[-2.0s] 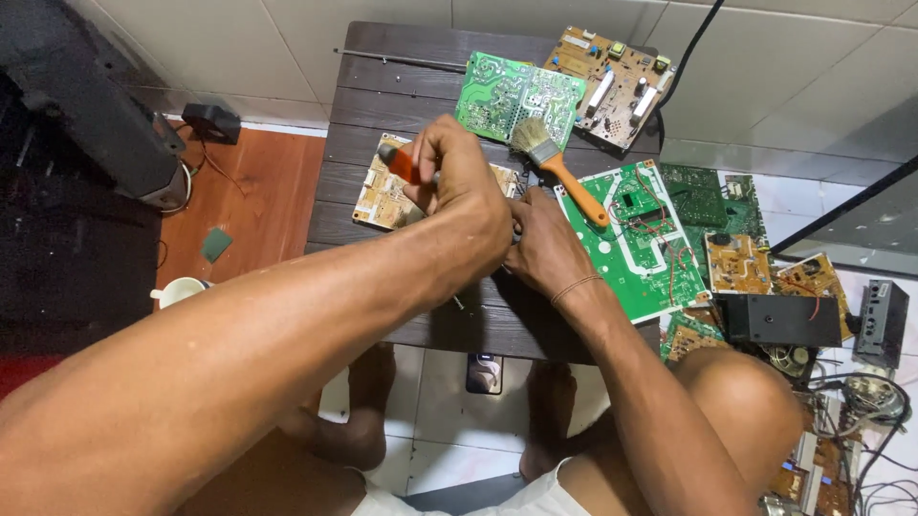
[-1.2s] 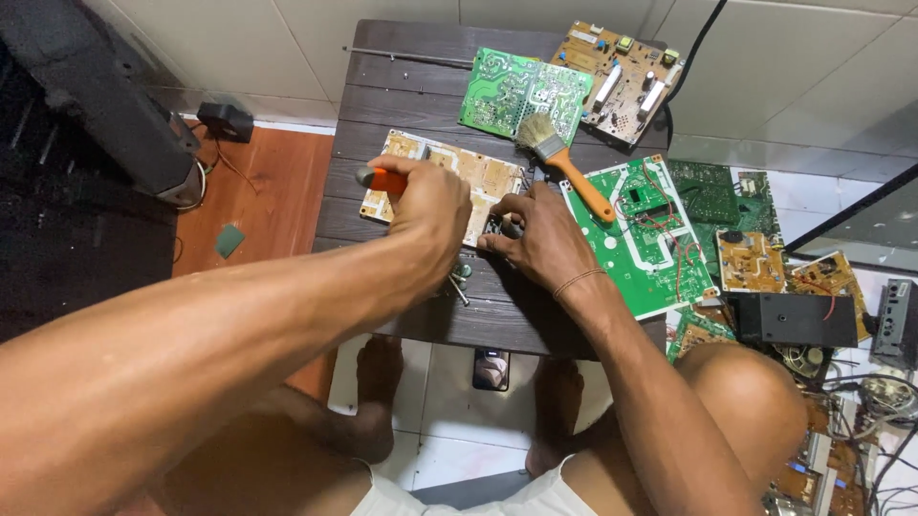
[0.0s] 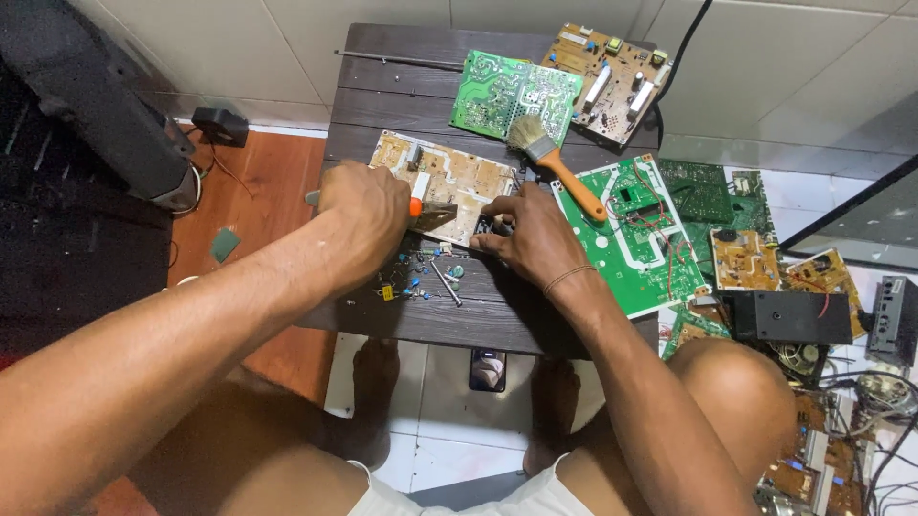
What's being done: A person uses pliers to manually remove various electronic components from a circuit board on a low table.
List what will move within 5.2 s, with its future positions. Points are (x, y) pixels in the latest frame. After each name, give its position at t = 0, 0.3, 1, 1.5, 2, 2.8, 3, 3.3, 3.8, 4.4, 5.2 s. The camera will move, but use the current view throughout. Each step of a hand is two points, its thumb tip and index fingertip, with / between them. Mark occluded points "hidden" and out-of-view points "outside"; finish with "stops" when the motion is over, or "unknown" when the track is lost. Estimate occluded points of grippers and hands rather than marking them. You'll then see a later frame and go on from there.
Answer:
orange-handled pliers: (393, 205) (384, 183) (403, 178) (426, 158) (433, 145) (393, 169) (384, 162) (384, 172) (380, 179) (377, 200) (399, 243)
left hand: (382, 204)/(375, 207) (422, 193)/(379, 176) (395, 177)/(390, 168) (414, 162)/(415, 168) (423, 164)/(412, 158) (416, 171)/(400, 171) (405, 155)/(393, 158) (397, 176)/(377, 173) (391, 179)/(373, 176) (397, 203)/(393, 212) (406, 237)/(382, 218)
right hand: (479, 244)/(487, 218) (477, 244)/(486, 217) (485, 237)/(493, 223) (493, 234)/(508, 234) (482, 230)/(493, 215) stops

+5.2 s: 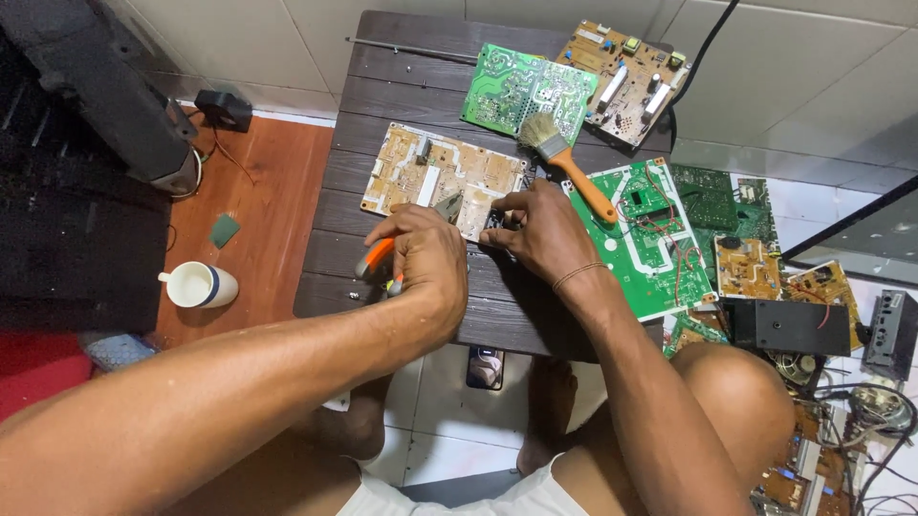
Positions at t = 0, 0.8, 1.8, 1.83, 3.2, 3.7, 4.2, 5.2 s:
orange-handled pliers: (406, 239) (397, 198) (407, 209) (406, 213) (398, 251) (402, 232) (412, 240) (415, 254)
left hand: (413, 234)/(389, 214) (423, 197)/(399, 183) (404, 237)/(386, 230) (401, 240)/(384, 232) (406, 247)/(395, 247) (387, 249)/(386, 246) (404, 267)/(404, 246) (415, 254)/(412, 263)

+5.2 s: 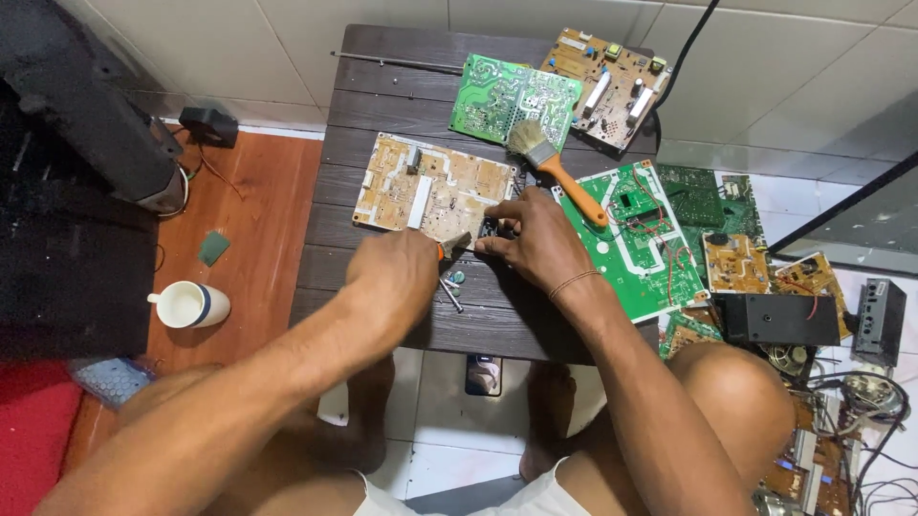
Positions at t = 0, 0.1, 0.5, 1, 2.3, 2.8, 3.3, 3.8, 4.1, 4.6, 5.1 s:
orange-handled pliers: (410, 264) (409, 267) (406, 268) (410, 240) (404, 253) (407, 253) (412, 255) (418, 258) (418, 256) (420, 235) (393, 208)
left hand: (411, 263)/(408, 273) (410, 264)/(406, 271) (418, 253)/(402, 238) (399, 243)/(403, 256) (423, 245)/(400, 218) (432, 244)/(408, 213) (436, 245)/(414, 213) (442, 246)/(417, 217) (437, 240)/(413, 220) (418, 249)/(414, 238) (408, 202)/(396, 204)

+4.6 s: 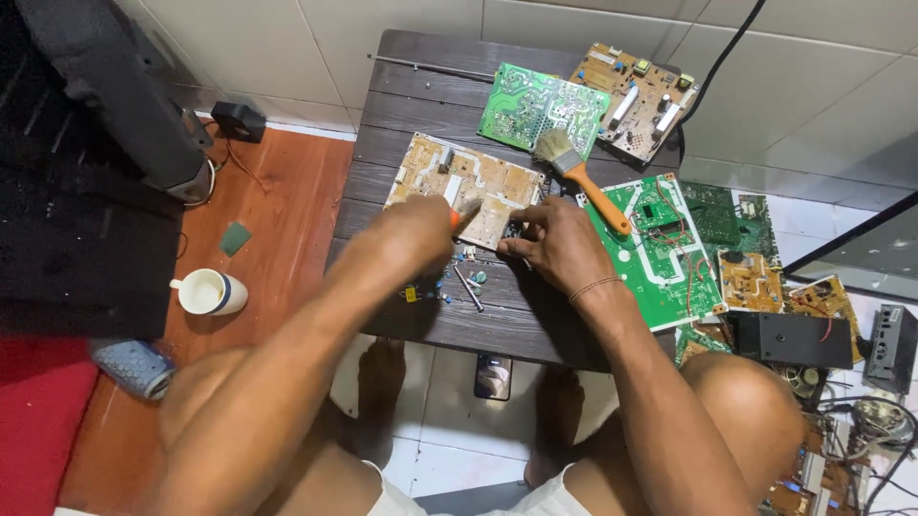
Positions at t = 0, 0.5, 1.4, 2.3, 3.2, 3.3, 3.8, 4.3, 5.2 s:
orange-handled pliers: (436, 234) (413, 204) (420, 233) (432, 234) (441, 239) (441, 237) (427, 226) (431, 218) (402, 230)
left hand: (434, 247)/(430, 236) (429, 200)/(416, 201) (440, 227)/(415, 222) (431, 239)/(431, 252) (443, 253)/(428, 247) (439, 258)/(425, 240) (417, 242)/(412, 231) (443, 236)/(421, 233) (402, 237)/(398, 247)

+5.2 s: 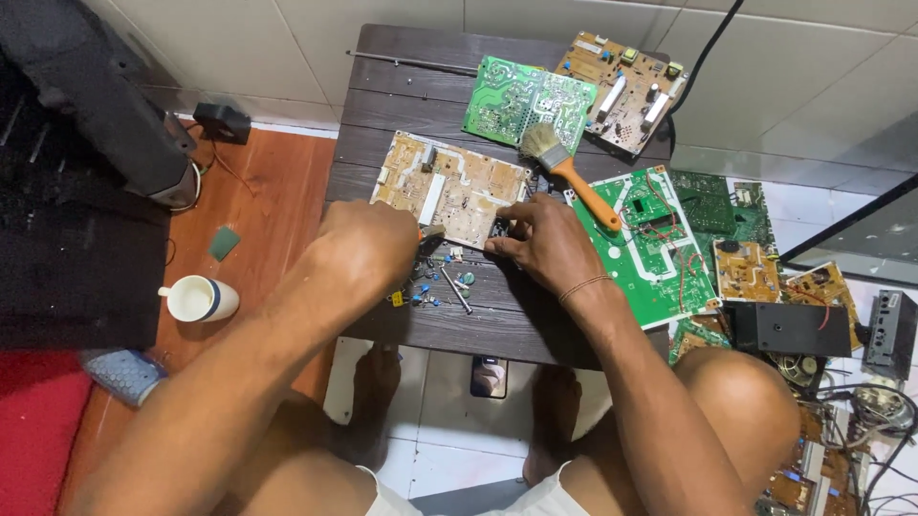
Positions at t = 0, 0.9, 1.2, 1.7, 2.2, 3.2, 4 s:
orange-handled pliers: (387, 234) (402, 242) (405, 225) (411, 234) (428, 209) (411, 234) (415, 245)
left hand: (387, 241)/(385, 251) (424, 236)/(412, 243) (428, 226)/(407, 218) (444, 245)/(418, 230) (456, 222)/(434, 205) (416, 225)/(417, 233) (414, 276)/(400, 255)

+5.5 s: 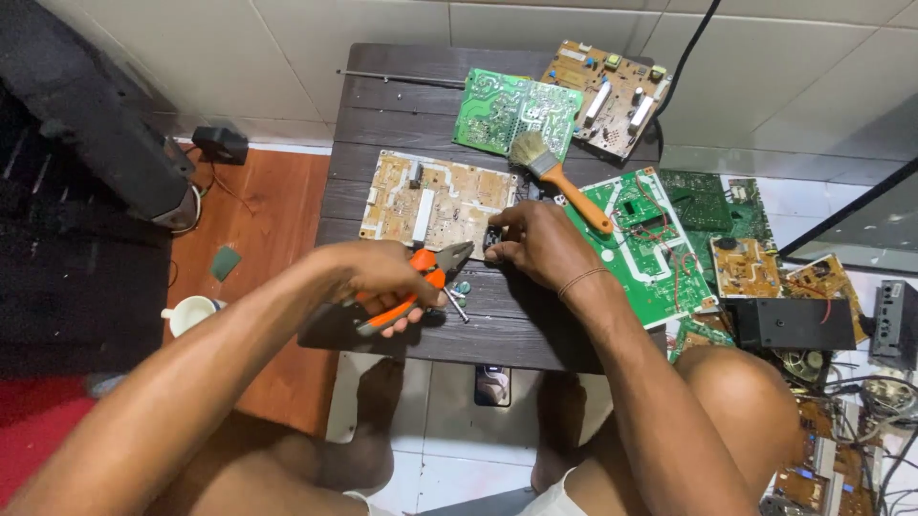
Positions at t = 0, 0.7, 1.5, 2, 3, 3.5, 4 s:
orange-handled pliers: (419, 281) (394, 267) (412, 280) (379, 235) (389, 262) (386, 240) (387, 234)
left hand: (433, 300)/(418, 304) (381, 272)/(380, 270) (408, 274)/(400, 265) (395, 236)/(393, 224) (394, 263)/(394, 268) (387, 234)/(385, 228) (396, 237)/(397, 224)

